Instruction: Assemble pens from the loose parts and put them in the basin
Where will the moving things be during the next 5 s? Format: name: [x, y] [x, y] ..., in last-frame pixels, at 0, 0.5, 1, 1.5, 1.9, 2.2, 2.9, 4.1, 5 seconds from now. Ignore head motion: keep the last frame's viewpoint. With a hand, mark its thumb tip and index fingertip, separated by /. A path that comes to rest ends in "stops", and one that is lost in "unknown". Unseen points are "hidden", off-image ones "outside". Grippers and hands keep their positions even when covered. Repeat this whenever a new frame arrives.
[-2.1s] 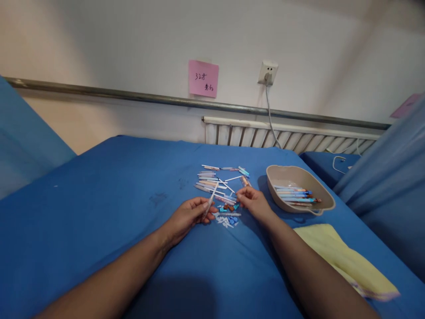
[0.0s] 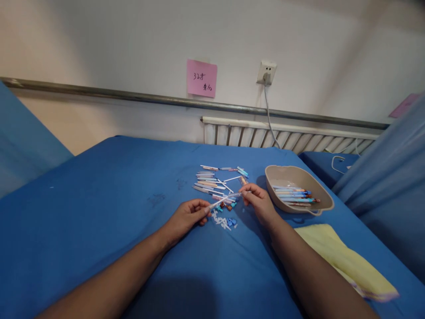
translucent pen front barrel: [211, 207] [211, 208] [207, 209] [206, 210] [211, 207] [211, 206] [214, 207] [281, 187] hidden
pale patterned pen rear barrel: [237, 194] [242, 196] [230, 205] [228, 207] [227, 205] [228, 205] [227, 206] [293, 189] hidden
left hand: [213, 209]/[212, 210] [213, 210]/[213, 210] [213, 211]/[213, 210] [213, 213]/[213, 211] [209, 204]/[208, 210] [209, 204]/[209, 203] [211, 208]/[210, 202] [214, 213]/[215, 207] [201, 200]/[201, 198]
right hand: [243, 192]/[241, 193] [241, 194]/[240, 195] [225, 208]/[225, 206] [223, 211]/[223, 209] [223, 209]/[222, 207] [224, 207]/[222, 205] [224, 208]/[222, 207] [295, 192]/[292, 191] [231, 200]/[229, 201]

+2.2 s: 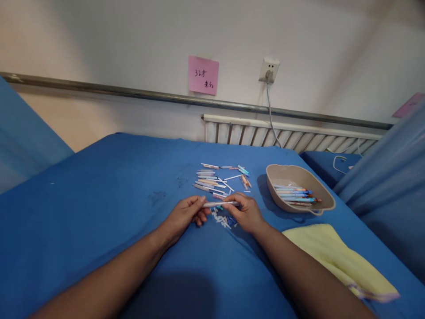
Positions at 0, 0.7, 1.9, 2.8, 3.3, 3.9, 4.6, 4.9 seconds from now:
translucent pen front barrel: [211, 205] [215, 206] [282, 187] hidden hidden hidden hidden hidden
pale patterned pen rear barrel: [228, 204] [228, 205] [294, 188] hidden hidden hidden hidden hidden
left hand: [210, 202]/[210, 201] [212, 206]/[211, 201] [215, 211]/[215, 206] [202, 198]/[201, 196] [201, 193]/[200, 192] [200, 190]/[200, 189] [199, 195]/[204, 192] [198, 195]/[201, 184]
right hand: [225, 206]/[223, 204] [224, 206]/[222, 205] [296, 192]/[293, 191] [232, 198]/[229, 200] [226, 201]/[223, 202] [226, 200]/[222, 200] [228, 203]/[225, 199] [228, 205]/[224, 201]

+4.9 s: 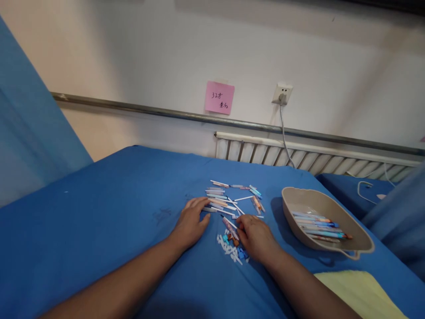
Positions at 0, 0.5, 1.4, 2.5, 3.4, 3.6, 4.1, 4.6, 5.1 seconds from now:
white pen refill: hidden hidden hidden hidden [250, 221] [246, 223] [246, 223] [241, 226] [241, 226]
light blue pen rear barrel: [230, 215] [234, 220] [238, 221] [249, 226] hidden hidden hidden hidden hidden
left hand: [208, 215]/[212, 203] [217, 218]/[220, 202] [215, 216]/[216, 218] [222, 209]/[221, 212] [219, 231]/[218, 231] [219, 233]/[217, 233] [221, 237]/[219, 237] stops
right hand: [241, 230]/[236, 225] [241, 225]/[237, 218] [242, 222]/[240, 221] [259, 215]/[253, 211] [246, 219]/[244, 223] [246, 219]/[243, 223] [244, 221]/[241, 225] [238, 225]/[236, 228] [234, 226]/[233, 230]

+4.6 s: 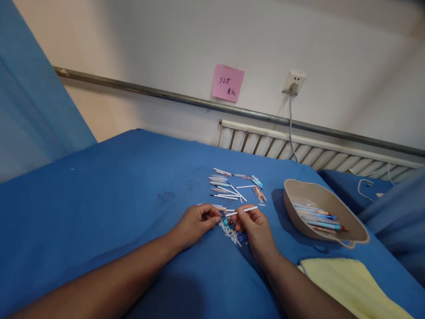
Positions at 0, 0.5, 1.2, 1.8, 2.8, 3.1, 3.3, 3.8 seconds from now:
white pen refill: [242, 211] [243, 211] [256, 202] [252, 204] [250, 207] [249, 207] [250, 207] [247, 208]
translucent pen front barrel: hidden hidden [208, 212] [213, 213] [217, 219] [214, 217] [218, 219] [222, 220]
left hand: [222, 220]/[221, 221] [224, 221]/[222, 220] [206, 208]/[206, 210] [215, 215]/[212, 216] [220, 216]/[221, 222] [217, 212]/[217, 215] [220, 218]/[220, 221] [224, 223]/[220, 224]
right hand: [240, 209]/[237, 212] [236, 210]/[234, 214] [252, 199]/[250, 203] [247, 203]/[244, 206] [247, 205]/[245, 209] [246, 205]/[244, 210] [247, 205]/[245, 209] [244, 207]/[241, 211]

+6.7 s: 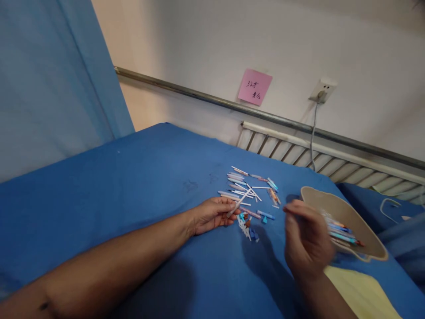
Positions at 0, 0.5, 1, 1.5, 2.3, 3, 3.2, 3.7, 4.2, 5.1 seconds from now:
pink pen rear barrel: [252, 214] [248, 210] [258, 200] [262, 201] [247, 212] [253, 217] stops
translucent pen front barrel: [233, 210] [234, 206] [233, 197] [234, 201] [231, 207] [232, 207] [238, 207] [238, 212] [234, 209] [239, 212]
left hand: [237, 206]/[237, 207] [237, 203]/[237, 205] [234, 197]/[233, 199] [237, 202]/[235, 203] [239, 209]/[237, 210] [240, 210]/[239, 201] [237, 199]/[236, 209] [240, 207]/[234, 209] stops
right hand: [288, 222]/[290, 212] [256, 215]/[251, 212] [265, 204]/[260, 201] [269, 204]/[263, 203] [256, 214]/[250, 214] [251, 216]/[248, 220] stops

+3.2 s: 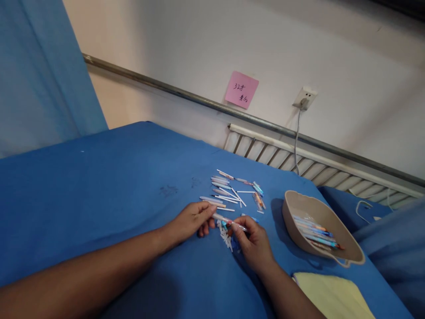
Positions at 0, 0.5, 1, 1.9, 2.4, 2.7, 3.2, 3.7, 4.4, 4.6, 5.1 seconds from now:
pink pen rear barrel: [238, 226] [236, 228] [238, 227] [239, 227] [239, 227] [239, 226] [239, 222] [258, 216] [312, 218] [324, 229] [324, 229]
translucent pen front barrel: [220, 217] [220, 223] [216, 219] [221, 222] [221, 221] [222, 221] [218, 214] [240, 207] [299, 214] hidden hidden
left hand: [219, 208]/[218, 219] [222, 217]/[216, 219] [222, 221]/[217, 219] [222, 217]/[216, 220] [222, 213]/[216, 220] [222, 221]/[219, 216] [223, 216]/[219, 216] [223, 222]/[223, 212] [221, 212]/[219, 208] [218, 207]/[216, 205] [206, 191]/[205, 189]
right hand: [234, 226]/[232, 231] [232, 228]/[231, 231] [233, 227]/[232, 230] [233, 227]/[232, 230] [234, 227]/[232, 229] [233, 227]/[232, 228] [235, 221]/[232, 223] [261, 222]/[254, 216] [313, 218]/[305, 214] [279, 203]/[272, 201] [246, 210]/[242, 207]

